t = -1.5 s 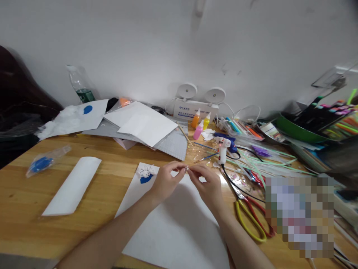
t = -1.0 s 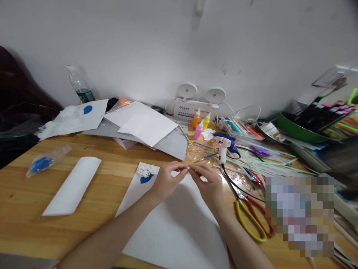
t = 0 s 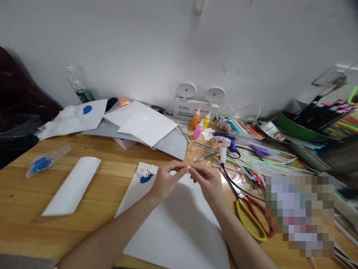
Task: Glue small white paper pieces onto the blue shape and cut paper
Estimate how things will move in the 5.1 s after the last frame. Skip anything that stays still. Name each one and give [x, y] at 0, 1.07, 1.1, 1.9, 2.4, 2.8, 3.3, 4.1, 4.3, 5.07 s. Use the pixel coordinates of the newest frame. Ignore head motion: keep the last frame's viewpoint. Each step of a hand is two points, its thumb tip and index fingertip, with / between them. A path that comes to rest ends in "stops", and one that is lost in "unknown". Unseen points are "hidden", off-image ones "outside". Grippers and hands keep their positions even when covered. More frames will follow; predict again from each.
white hot glue gun: [223, 147] [223, 147] [223, 147] [232, 143] [238, 154] [223, 166] [221, 168] stops
small rolled white paper piece: [189, 168] [193, 182] [194, 182] [192, 175] [182, 159] stops
left hand: [188, 168]/[189, 168] [194, 183]/[194, 185] [194, 183]/[194, 185] [192, 175]/[191, 177] [181, 160]/[180, 160] [179, 159]/[180, 160] [180, 159]/[181, 161] stops
right hand: [191, 170]/[188, 169] [197, 183]/[197, 185] [198, 183]/[197, 185] [226, 148]/[226, 149] [226, 163]/[221, 162] [212, 174]/[213, 180] [209, 178]/[211, 182] [211, 179]/[213, 183] stops

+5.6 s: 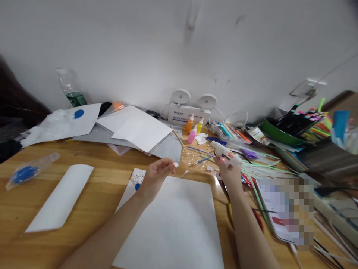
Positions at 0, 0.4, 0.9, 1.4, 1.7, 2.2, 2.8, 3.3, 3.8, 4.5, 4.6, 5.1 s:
white hot glue gun: [225, 155] [216, 148] [219, 150] [217, 150] [218, 153] stops
small rolled white paper piece: [176, 164] [175, 163] [176, 163] [176, 163] [159, 155] [146, 181] [149, 179] stops
thin wooden toothpick: hidden hidden hidden [215, 153] [226, 159] [190, 166] [197, 165] stops
left hand: [174, 165]/[175, 167] [173, 164]/[175, 164] [174, 165]/[175, 164] [173, 164]/[174, 164] [158, 159]/[158, 159] [145, 182]/[145, 184] [147, 182]/[146, 185] [151, 180]/[145, 184] [150, 177]/[145, 178] stops
right hand: [215, 157]/[215, 156] [210, 149]/[212, 150] [213, 151]/[217, 154] [215, 150]/[222, 151] [226, 158]/[226, 156] [192, 167]/[189, 168] [198, 167]/[194, 167] stops

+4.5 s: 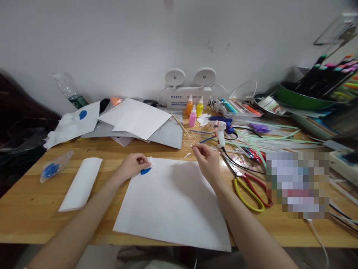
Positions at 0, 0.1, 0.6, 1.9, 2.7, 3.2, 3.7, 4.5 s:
small white paper strip: [187, 155] [187, 155] [187, 155] [187, 155] [185, 158] [183, 160] [185, 163] [185, 165]
thin wooden toothpick: [194, 146] [193, 146] [193, 146] [191, 147] [188, 153] [186, 158] [182, 158] [181, 163]
left hand: [152, 163]/[147, 165] [151, 163]/[147, 164] [152, 163]/[147, 164] [149, 162]/[147, 159] [182, 172]/[185, 164] [180, 160]/[181, 167] [178, 160]/[181, 164] [178, 163]/[179, 167]
right hand: [196, 149]/[192, 150] [196, 149]/[192, 150] [195, 149]/[192, 150] [194, 151]/[191, 151] [182, 167]/[179, 168] [192, 156]/[192, 157] [187, 159]/[185, 159] [183, 164]/[183, 166]

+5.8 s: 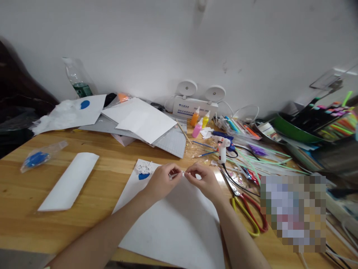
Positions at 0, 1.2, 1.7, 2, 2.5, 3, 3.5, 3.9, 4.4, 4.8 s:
left hand: [181, 174]/[182, 176] [182, 173]/[185, 174] [181, 172]/[184, 174] [182, 173]/[184, 175] [183, 173]/[184, 173] [182, 173]/[184, 174] [182, 174]/[186, 172] stops

